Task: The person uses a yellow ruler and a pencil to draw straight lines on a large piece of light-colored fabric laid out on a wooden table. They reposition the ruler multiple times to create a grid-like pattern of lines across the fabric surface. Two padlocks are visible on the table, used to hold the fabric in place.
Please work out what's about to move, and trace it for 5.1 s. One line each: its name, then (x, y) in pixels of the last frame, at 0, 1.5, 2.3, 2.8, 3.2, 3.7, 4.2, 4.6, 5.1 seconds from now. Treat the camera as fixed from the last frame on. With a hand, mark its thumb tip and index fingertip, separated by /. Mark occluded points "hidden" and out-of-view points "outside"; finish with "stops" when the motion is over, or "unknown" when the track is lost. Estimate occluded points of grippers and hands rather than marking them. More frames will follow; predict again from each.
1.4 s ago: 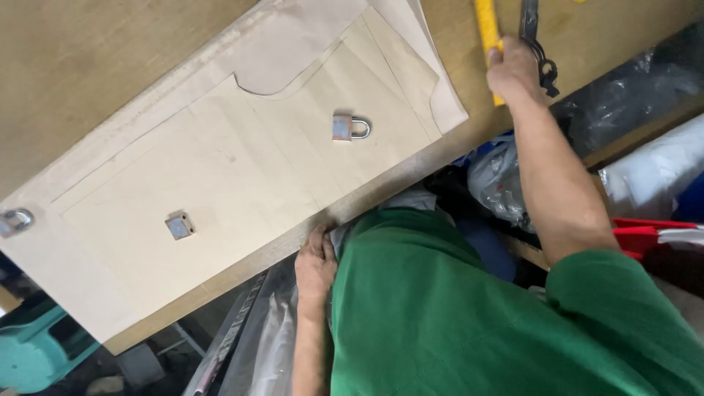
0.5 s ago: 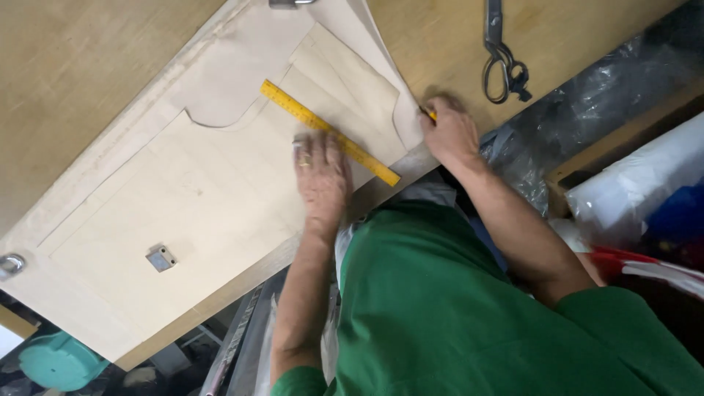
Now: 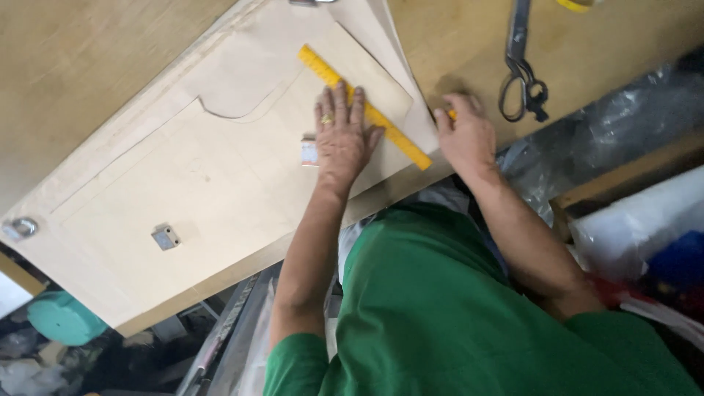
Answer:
yellow ruler: (365, 107) (379, 78) (380, 76) (381, 75) (380, 75) (379, 75) (381, 73) (384, 79) (385, 83)
yellow pencil: (452, 114) (456, 87) (456, 85) (464, 73) (471, 81) (377, 36) (353, 24) (370, 52) (474, 115)
left hand: (385, 130)/(361, 87) (409, 104)/(364, 62) stops
right hand: (438, 111)/(444, 97) (450, 91)/(449, 88) (456, 88)/(451, 79) (463, 76)/(466, 72) (457, 79)/(454, 76) (382, 40)/(370, 31) (363, 29)/(346, 15) (383, 63)/(369, 46) (483, 120)/(467, 103)

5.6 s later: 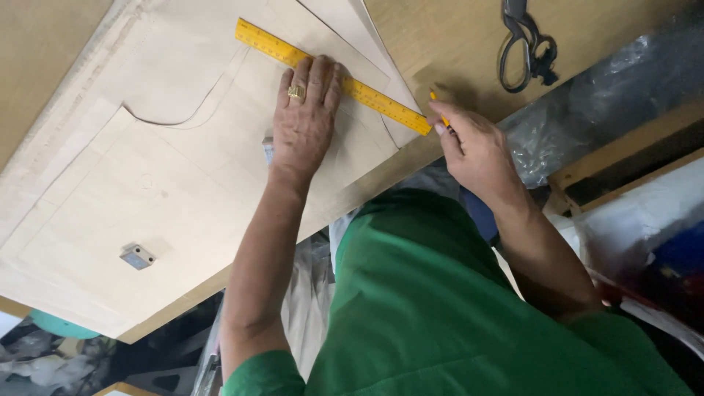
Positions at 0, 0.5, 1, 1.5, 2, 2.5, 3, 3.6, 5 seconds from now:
yellow ruler: (333, 77) (349, 112) (351, 128) (361, 121) (363, 120) (361, 121) (360, 122) (358, 123) (359, 130)
yellow pencil: (441, 112) (482, 125) (413, 151) (411, 121) (405, 117) (402, 118) (402, 117) (392, 127) (390, 132)
left hand: (326, 97)/(337, 65) (321, 108)/(329, 116) (320, 147)/(329, 132) (353, 157)/(368, 98) (350, 152)/(371, 97) (349, 152)/(371, 96) (349, 153)/(371, 97) (346, 150)/(371, 94) (351, 158)/(368, 100)
right hand: (440, 128)/(433, 106) (478, 133)/(477, 113) (413, 161)/(411, 143) (409, 131)/(409, 108) (402, 129)/(404, 102) (402, 127)/(400, 100) (400, 127)/(401, 102) (392, 135)/(391, 114) (392, 140)/(389, 115)

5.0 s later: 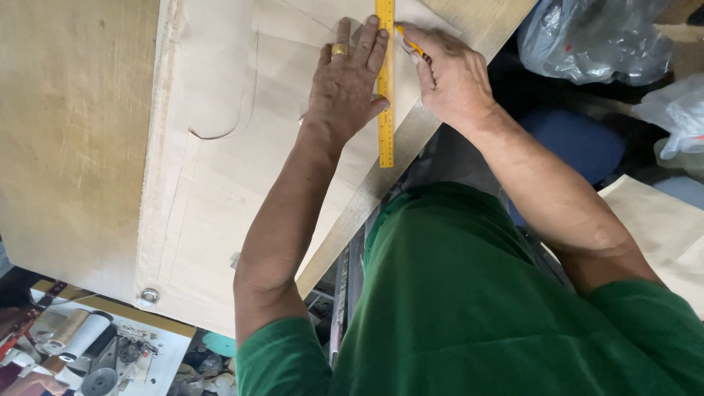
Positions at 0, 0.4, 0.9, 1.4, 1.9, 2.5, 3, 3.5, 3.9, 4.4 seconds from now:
yellow ruler: (386, 68) (390, 77) (396, 84) (405, 86) (413, 87) (426, 82) (431, 77) (431, 74) (433, 74) (423, 82)
yellow pencil: (414, 46) (414, 45) (414, 49) (413, 50) (413, 54) (419, 55) (425, 58) (432, 62) (441, 69) hidden
left hand: (389, 103)/(385, 31) (394, 110)/(386, 42) (403, 115)/(389, 48) (416, 116)/(393, 54) (431, 116)/(398, 60) (450, 108)/(407, 61) (458, 102)/(411, 61) (460, 97)/(409, 61) (463, 95)/(411, 61) (459, 102)/(406, 69)
right hand: (419, 55)/(404, 26) (420, 58)/(403, 27) (420, 59)/(402, 35) (423, 59)/(400, 38) (425, 62)/(397, 46) (435, 61)/(406, 47) (440, 63)/(411, 52) (447, 67)/(417, 57) (449, 75)/(426, 64) (511, 109)/(497, 104)

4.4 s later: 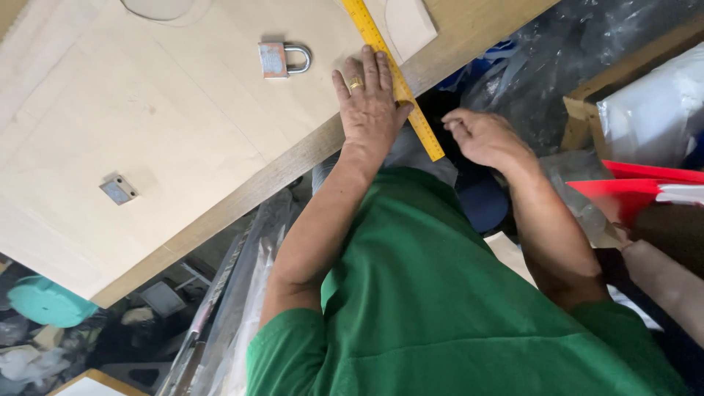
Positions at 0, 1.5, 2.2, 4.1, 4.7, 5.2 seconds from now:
yellow ruler: (391, 73) (221, 45) (242, 15) hidden outside outside
left hand: (413, 105)/(381, 52) (196, 129)/(171, 87) (166, 136)/(167, 130) (152, 27)/outside outside outside
right hand: (453, 124)/(442, 119) (174, 108)/(166, 87) (218, 6)/outside unknown

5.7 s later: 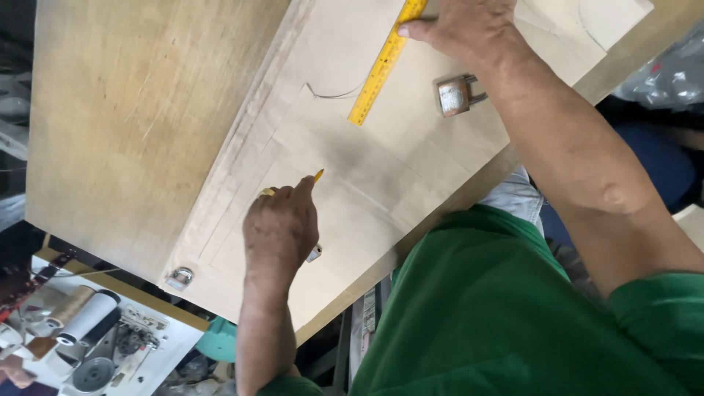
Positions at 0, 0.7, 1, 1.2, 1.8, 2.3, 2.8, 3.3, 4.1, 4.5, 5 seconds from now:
yellow ruler: (395, 41) (387, 94) (391, 95) (317, 113) (344, 134) (344, 134) (338, 128) (345, 103) (350, 101) stops
yellow pencil: (313, 183) (446, 116) (480, 70) (489, 65) (489, 64) (495, 53) (459, 45) (326, 86) (328, 85) (336, 87) (337, 87)
silver and copper padlock: (460, 95) (460, 95) (460, 95) (460, 95) (469, 89) (393, 182) (387, 191) stops
left hand: (298, 196)/(308, 185) (367, 177)/(348, 163) (364, 170)/(351, 169) (372, 183)/(366, 184) (484, 90)/(445, 79) (395, 180)/(369, 182) (384, 133)/(332, 123) (391, 111)/(333, 105) stops
right hand: (398, 29)/(434, 4) (431, 117)/(439, 101) (462, 69)/(454, 43) (469, 63)/(454, 43) (470, 59)/(450, 46) (477, 59)/(454, 46) (446, 55)/(430, 54) (329, 88)/(315, 98) (337, 87)/(314, 96) (345, 86)/(323, 98) (344, 87)/(325, 100)

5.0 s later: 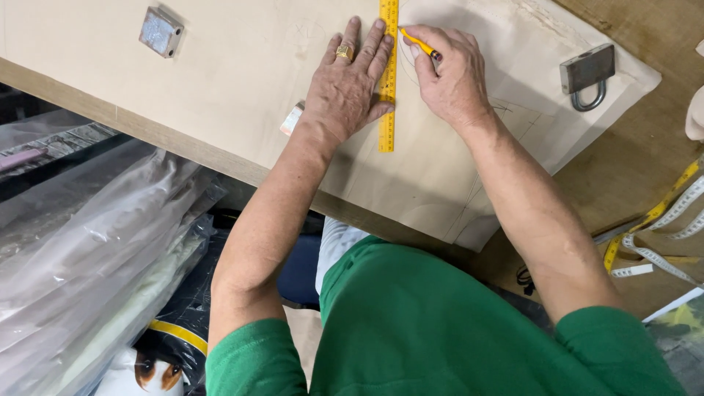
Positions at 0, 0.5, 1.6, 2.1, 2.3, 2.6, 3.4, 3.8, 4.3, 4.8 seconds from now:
yellow ruler: (389, 59) (393, 67) (405, 83) (410, 85) (413, 86) (416, 87) (423, 86) (426, 87) (423, 85) (408, 74)
yellow pencil: (420, 43) (422, 50) (430, 57) (435, 59) (431, 62) (441, 59) (450, 65) (451, 67) (452, 68) (500, 97)
left hand: (394, 108)/(391, 38) (404, 113)/(393, 45) (426, 126)/(399, 67) (433, 123)/(400, 66) (438, 120)/(403, 67) (442, 117)/(402, 68) (457, 108)/(406, 74) (462, 105)/(408, 76) (463, 101)/(409, 77) (457, 107)/(408, 73)
right hand: (420, 52)/(405, 30) (425, 59)/(407, 39) (431, 61)/(412, 53) (439, 62)/(418, 61) (435, 66)/(415, 60) (440, 60)/(423, 63) (451, 67)/(433, 70) (447, 70)/(436, 73) (448, 73)/(434, 71) (495, 99)/(482, 85)

